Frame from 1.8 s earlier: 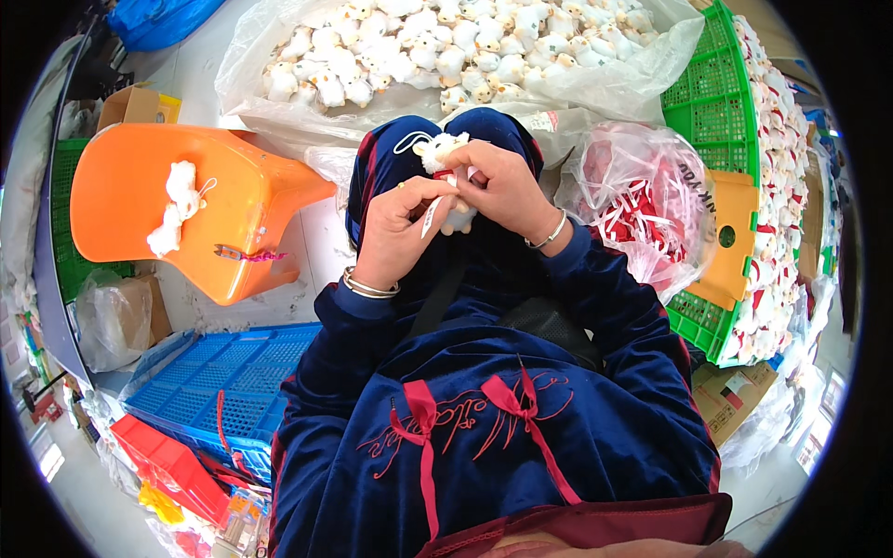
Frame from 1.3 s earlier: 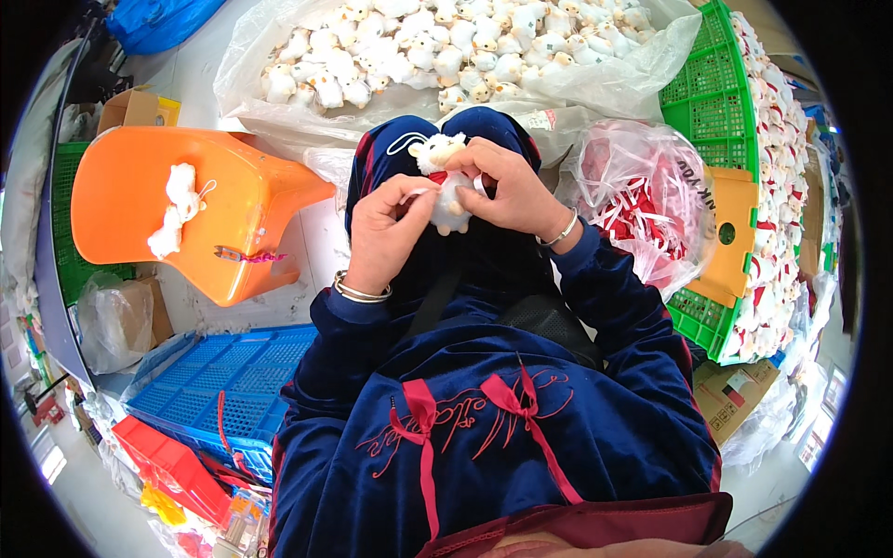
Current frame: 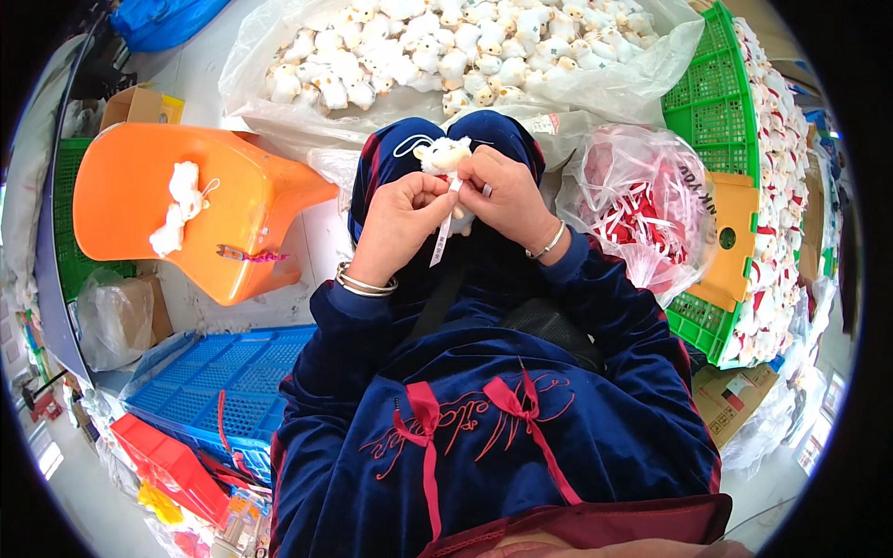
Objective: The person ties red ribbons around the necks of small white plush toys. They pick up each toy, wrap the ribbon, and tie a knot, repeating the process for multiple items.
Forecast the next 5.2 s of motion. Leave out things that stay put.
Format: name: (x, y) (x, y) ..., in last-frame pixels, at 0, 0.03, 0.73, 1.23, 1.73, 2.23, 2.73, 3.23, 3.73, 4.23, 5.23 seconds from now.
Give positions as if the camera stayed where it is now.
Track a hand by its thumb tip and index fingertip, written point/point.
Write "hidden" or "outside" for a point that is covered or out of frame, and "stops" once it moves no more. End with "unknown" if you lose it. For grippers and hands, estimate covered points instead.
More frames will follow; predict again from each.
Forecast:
small white plush toy: (451, 174) (451, 174) (455, 179) (456, 182) (459, 184) (461, 185) (463, 185) (465, 185) (468, 183) (472, 182) (478, 178)
red and pink ribbon: (452, 186) (452, 185) (457, 177) (460, 177) (461, 174) (468, 172) (473, 172) (473, 169) (483, 173) (480, 174) (488, 173)
left hand: (453, 196)/(452, 195) (453, 196)/(452, 196) (451, 188)/(448, 188) (455, 191)/(452, 188) (460, 184)/(458, 181) (465, 185)/(460, 183) (472, 182)/(474, 171) (473, 175)/(477, 163) (471, 178)/(469, 173) (471, 182)/(467, 185) (479, 176)/(473, 180)
right hand: (458, 186)/(466, 180) (458, 186)/(466, 180) (463, 180)/(473, 173) (464, 180)/(471, 175) (471, 172)/(470, 174) (477, 173)/(479, 171) (483, 167)/(482, 166) (481, 166)/(479, 165) (495, 157)/(494, 162) (493, 168)/(498, 167) (505, 176)/(512, 179)

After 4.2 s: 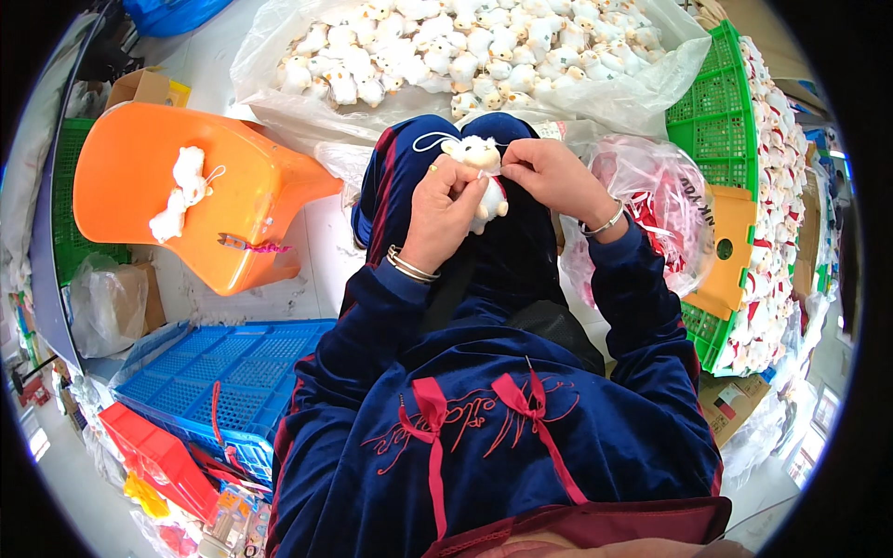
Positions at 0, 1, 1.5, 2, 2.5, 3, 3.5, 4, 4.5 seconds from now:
right hand: (505, 169)/(509, 169) (516, 177)/(523, 181) (509, 164)/(516, 159) (514, 161)/(521, 160) (516, 309)/(524, 296) (508, 176)/(506, 189) (497, 173)/(499, 181) (487, 180)/(490, 179) (504, 179)/(496, 171)

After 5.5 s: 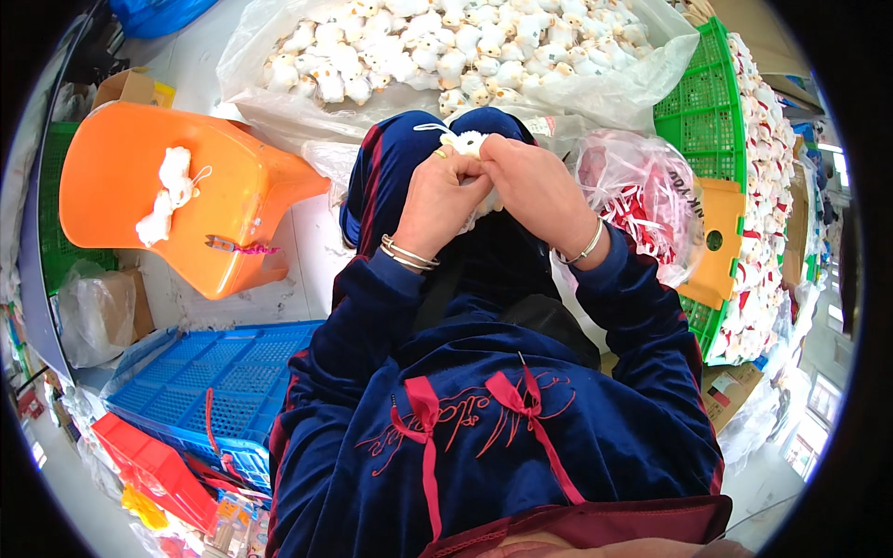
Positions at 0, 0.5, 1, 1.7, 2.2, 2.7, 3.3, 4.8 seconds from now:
left hand: (490, 180)/(486, 181) (486, 176)/(482, 174) (486, 179)/(480, 173) (483, 174)/(479, 174) (477, 174)/(474, 172) (474, 179)/(472, 172) (472, 183)/(469, 178) (475, 185)/(454, 183)
right hand: (488, 164)/(500, 165) (495, 173)/(493, 170) (488, 166)/(487, 165) (490, 175)/(492, 171) (491, 180)/(493, 171) (487, 181)/(489, 172) (487, 186)/(489, 177) (497, 151)/(493, 172)

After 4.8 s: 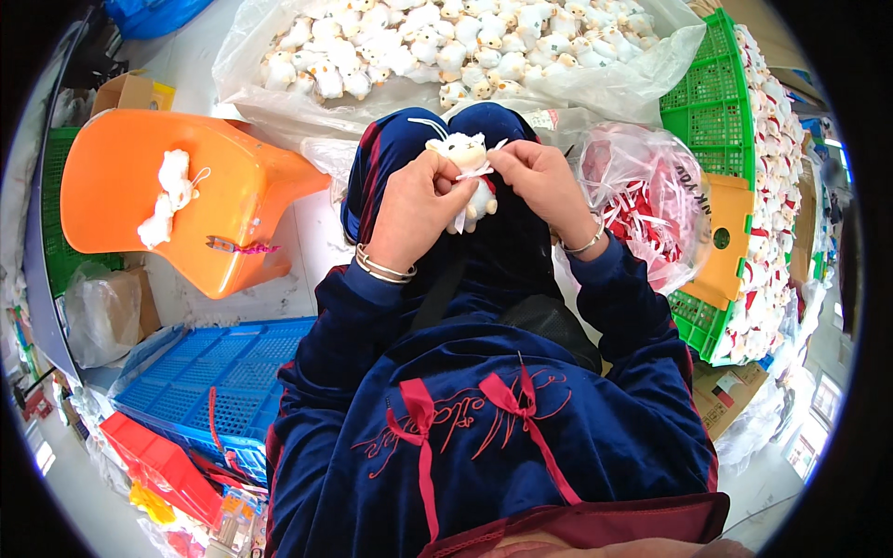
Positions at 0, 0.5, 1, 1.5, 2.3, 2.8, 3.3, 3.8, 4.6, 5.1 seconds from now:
red and pink ribbon: (477, 173) (477, 176) (476, 176) (469, 176) stops
left hand: (473, 183)/(452, 181) (470, 179)/(452, 187) (475, 186)/(459, 175) (457, 191)/(450, 180) (439, 184)/(439, 169) (457, 167)/(447, 174) (441, 175)/(443, 188) (450, 173)/(441, 180) (463, 177)/(443, 184) (450, 189)/(440, 184)
right hand: (495, 149)/(492, 170) (495, 199)/(492, 192) (493, 183)/(485, 171) (489, 170)/(485, 182) (480, 178)/(474, 165) (476, 167)/(483, 178) (479, 173)/(480, 184) (474, 181)/(470, 171) (475, 168)/(476, 180) (484, 167)/(481, 183)

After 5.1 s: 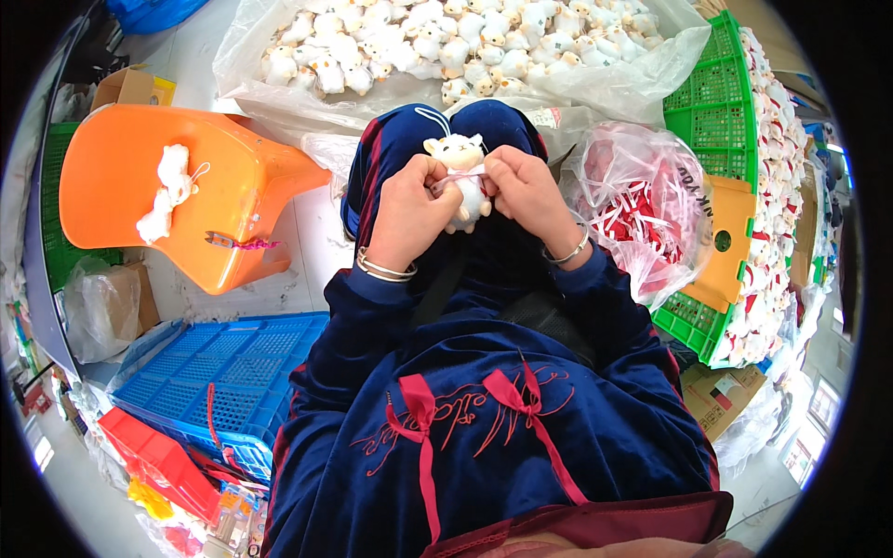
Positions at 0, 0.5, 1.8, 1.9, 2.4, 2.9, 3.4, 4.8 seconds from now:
small white plush toy: (463, 180) (463, 178) (461, 179) (459, 180) (454, 178) (499, 171) (541, 162) (696, 139)
red and pink ribbon: (465, 173) (467, 173) (464, 176) (462, 176) (457, 177) (496, 185) (536, 175) (699, 123)
left hand: (451, 186)/(442, 181) (452, 179)/(449, 179) (451, 175)/(445, 180) (452, 175)/(442, 179) (453, 204)/(423, 171) (475, 222)/(472, 169) (514, 198)/(509, 177) (546, 375)/(576, 361)
right hand: (486, 165)/(483, 181) (481, 174)/(476, 170) (478, 165)/(479, 175) (476, 166)/(478, 178) (503, 156)/(493, 173) (482, 203)/(484, 164) (524, 185)/(539, 160) (693, 175)/(691, 143)

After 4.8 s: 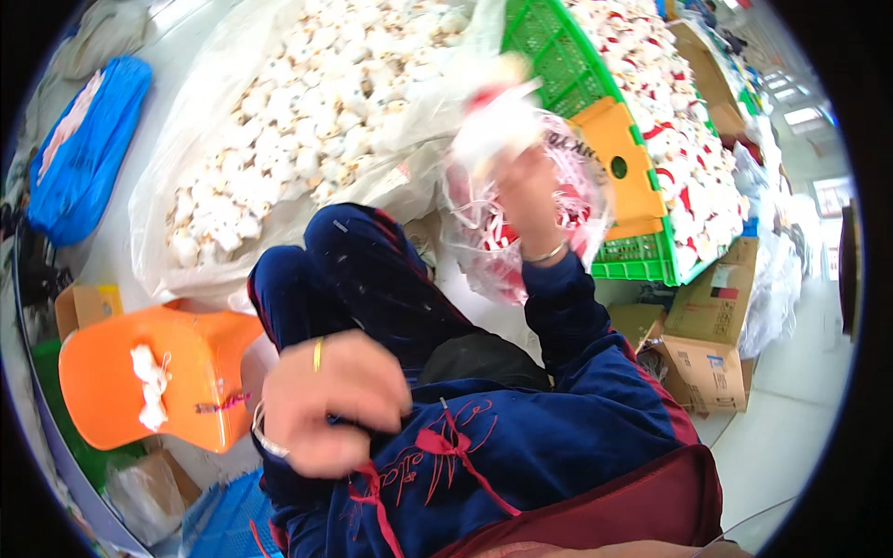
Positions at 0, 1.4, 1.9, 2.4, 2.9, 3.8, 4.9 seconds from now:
pair of white plush toys: (151, 386) (151, 386) (151, 386) (151, 386) (156, 379) (153, 341) (377, 363)
left hand: (370, 438)/(390, 419) outside outside (268, 379)/(279, 370) (178, 350)/(153, 364) (205, 348)/(169, 314) (368, 388)/(364, 357)
right hand: (509, 151)/(499, 119) (385, 269)/(383, 273) (505, 186)/(511, 180) (523, 183)/(520, 183) (536, 162)/(529, 155) (555, 155)/(556, 148) (579, 128)/(570, 127)

